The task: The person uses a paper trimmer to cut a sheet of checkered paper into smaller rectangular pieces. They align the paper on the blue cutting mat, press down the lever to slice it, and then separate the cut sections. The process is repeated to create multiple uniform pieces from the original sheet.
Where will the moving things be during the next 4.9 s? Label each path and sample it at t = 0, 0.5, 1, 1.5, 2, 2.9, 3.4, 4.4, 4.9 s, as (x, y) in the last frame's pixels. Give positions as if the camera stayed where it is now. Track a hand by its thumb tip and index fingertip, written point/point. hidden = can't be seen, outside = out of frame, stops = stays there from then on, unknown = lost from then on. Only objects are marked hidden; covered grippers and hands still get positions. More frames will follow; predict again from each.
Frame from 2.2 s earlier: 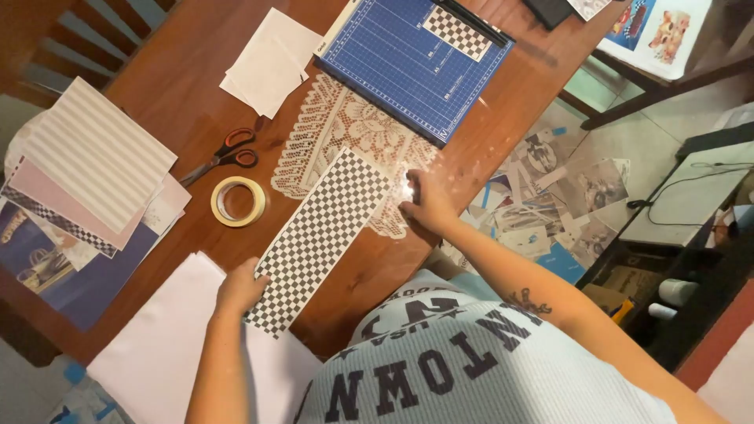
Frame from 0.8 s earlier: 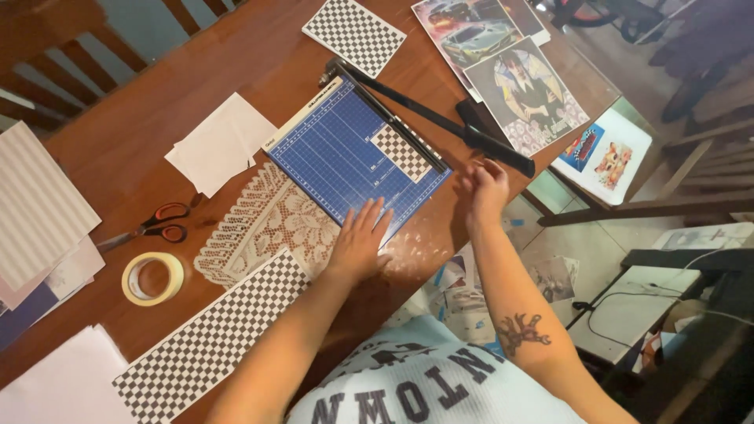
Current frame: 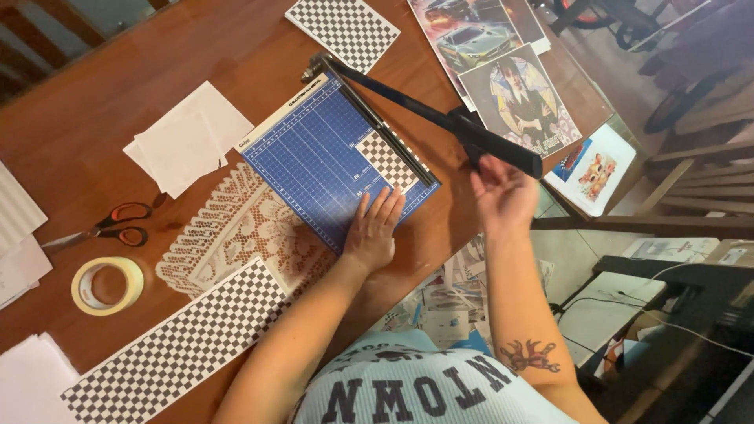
long checkered paper strip: (177, 345) (177, 345) (177, 345) (177, 345) (177, 345) (177, 345) (208, 339) (160, 275) (174, 227)
small checkered paper piece: (389, 160) (389, 160) (389, 160) (395, 157) (455, 148) (307, 283) (308, 284) (307, 320) (292, 329)
left hand: (385, 234)/(404, 196) (397, 230)/(403, 188) (397, 226)/(404, 188) (395, 231)/(408, 193) (399, 255)/(403, 216) (178, 344)/(143, 341) (147, 367)/(110, 372) (222, 288)/(214, 270) (249, 275)/(227, 250)
right hand: (520, 160)/(504, 160) (433, 157)/(431, 156) (441, 116)/(467, 82) (419, 163)/(423, 162) (473, 172)/(476, 172) (348, 259)/(349, 250) (345, 262)/(346, 256) (339, 306)/(340, 300) (327, 307)/(325, 298)

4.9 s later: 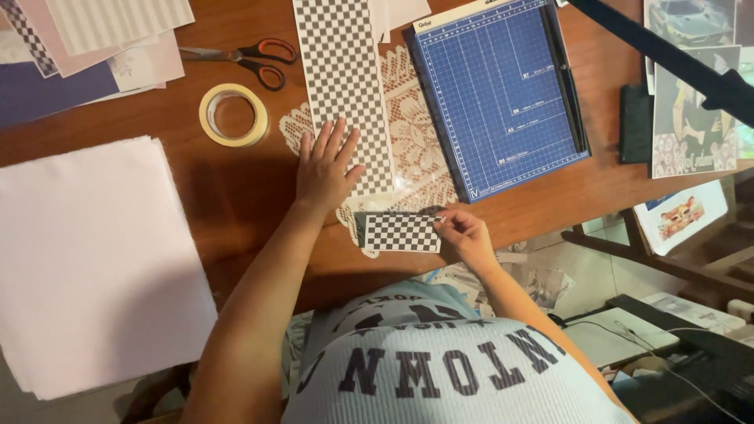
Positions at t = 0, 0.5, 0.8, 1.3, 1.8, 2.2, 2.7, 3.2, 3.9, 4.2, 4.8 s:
long checkered paper strip: (344, 80) (345, 86) (345, 86) (345, 86) (345, 86) (345, 86) (343, 105) (345, 109) stops
small checkered paper piece: (402, 233) (382, 223) (369, 217) (365, 210) stops
left hand: (363, 166)/(358, 131) (353, 217)/(344, 204) (339, 211)/(331, 212) (333, 196)/(323, 200) stops
right hand: (435, 227)/(435, 218) (411, 216)/(412, 210) (395, 203)/(397, 202) (394, 192)/(397, 198) (390, 186)/(398, 192) (388, 183)/(396, 191) stops

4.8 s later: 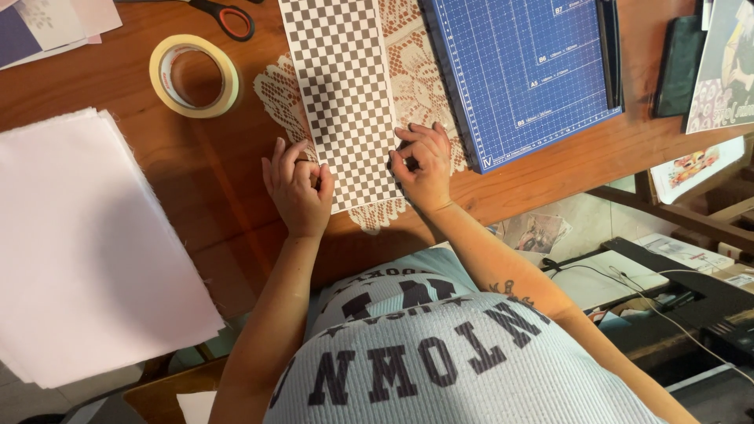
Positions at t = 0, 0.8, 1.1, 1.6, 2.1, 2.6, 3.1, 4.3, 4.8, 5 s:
left hand: (324, 167)/(318, 178) (324, 165)/(318, 178) (324, 166)/(318, 178) (324, 165)/(318, 177) (323, 165)/(318, 176) (324, 165)/(318, 177) (325, 165)/(318, 176) (326, 163)/(318, 175) (321, 161)/(315, 160) (321, 160)/(314, 160)
right hand: (391, 150)/(402, 160) (392, 150)/(402, 160) (392, 150)/(402, 161) (392, 151)/(402, 161) (392, 150)/(402, 160) (392, 149)/(402, 159) (392, 150)/(402, 160) (393, 152)/(403, 142) stops

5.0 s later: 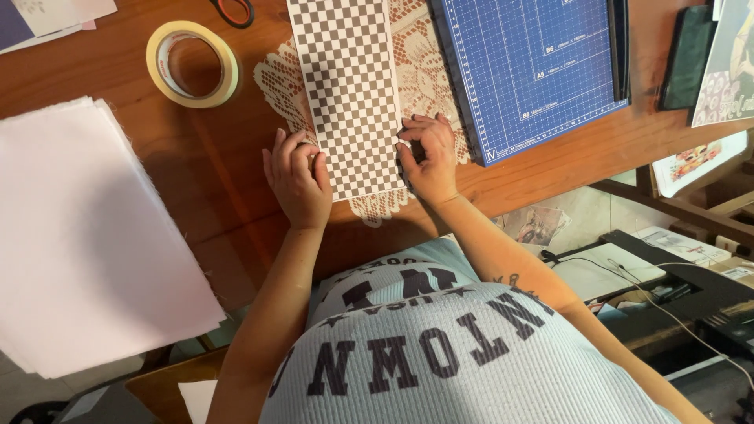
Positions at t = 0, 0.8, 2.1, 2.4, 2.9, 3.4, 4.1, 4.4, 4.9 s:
long checkered paper strip: (344, 73) (347, 58) (348, 39) (349, 40) (401, 120) outside outside outside outside
left hand: (323, 152)/(316, 152) (356, 173)/(349, 145) (354, 189)/(333, 159) (360, 187)/(333, 158) (318, 55)/(318, 57) outside outside outside (131, 120)/(69, 94)
right hand: (397, 141)/(404, 138) (379, 160)/(362, 137) (405, 154)/(424, 129) (394, 141)/(404, 150) (462, 194)/(470, 198) (401, 84)/(407, 60) (364, 146)/(364, 141) (336, 138)/(337, 128) (391, 170)/(383, 160)

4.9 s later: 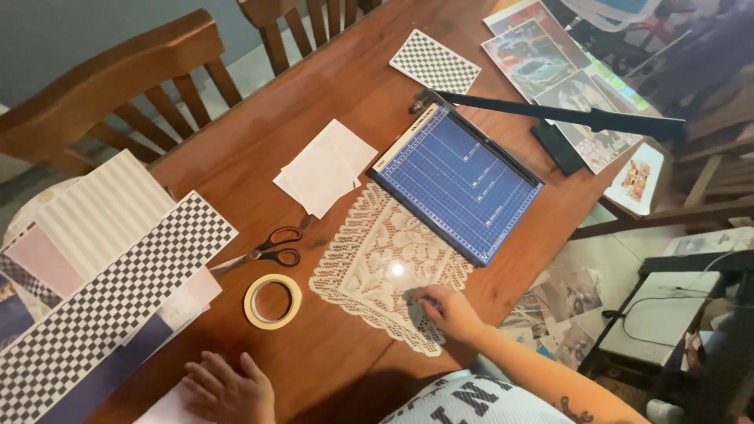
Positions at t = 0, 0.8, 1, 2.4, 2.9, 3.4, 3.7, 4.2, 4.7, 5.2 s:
checkered paper sheet: (435, 66) (435, 66) (435, 66) (451, 53) (470, 42) (594, 21) (557, 52) (554, 89) outside outside
checkered paper sheet: hidden hidden hidden hidden hidden (473, 42) (473, 42) (448, 59) (478, 7) (444, 138)
left hand: (242, 355)/(202, 356) (449, 271)/(429, 253) (468, 276)/(449, 262) (479, 278)/(459, 273) (481, 273)/(464, 264) (471, 125)/(463, 121) (456, 159)/(435, 159) (456, 217)/(471, 230) (492, 199)/(482, 199) (453, 174)/(442, 173)
right hand: (423, 301)/(413, 297) (524, 126)/(518, 122) (500, 102)/(503, 88) (466, 89)/(465, 80) (471, 70)/(476, 80) (499, 91)/(508, 87) (471, 78)/(476, 70) (464, 84)/(477, 72) (497, 43)/(496, 49) (471, 73)/(479, 67)

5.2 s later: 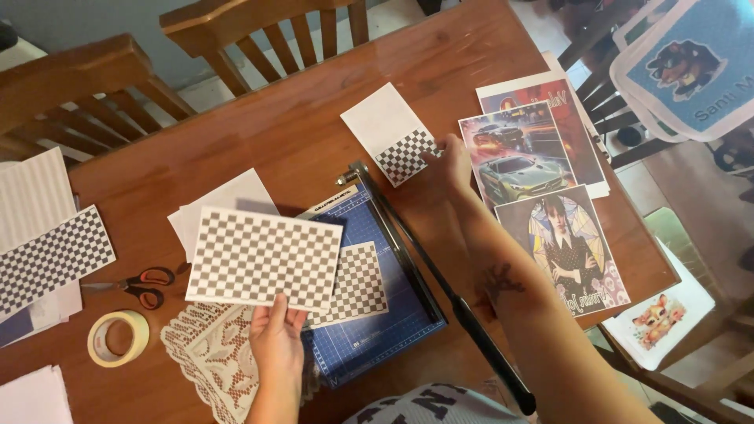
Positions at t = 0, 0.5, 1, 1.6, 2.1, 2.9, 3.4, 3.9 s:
checkered paper sheet: (266, 259) (241, 330) (267, 306) (307, 293) (308, 297) (302, 291) stops
half-white, half-checkered sheet: (391, 134) (391, 134) (387, 135) (450, 138) (449, 370) (467, 398) (464, 387) (454, 341)
left hand: (282, 295)/(278, 286) (246, 359)/(240, 353) (277, 335)/(273, 326) (305, 340)/(315, 345) (346, 332)/(330, 315) (395, 367)/(397, 345) (409, 377)/(415, 343) (407, 343)/(400, 301)
right hand: (424, 154)/(438, 148) (423, 157)/(445, 143) (427, 156)/(436, 145) (489, 168)/(487, 170) (499, 311)/(497, 314) (461, 313)/(458, 312) (459, 307)/(465, 318) (442, 243)/(453, 253)

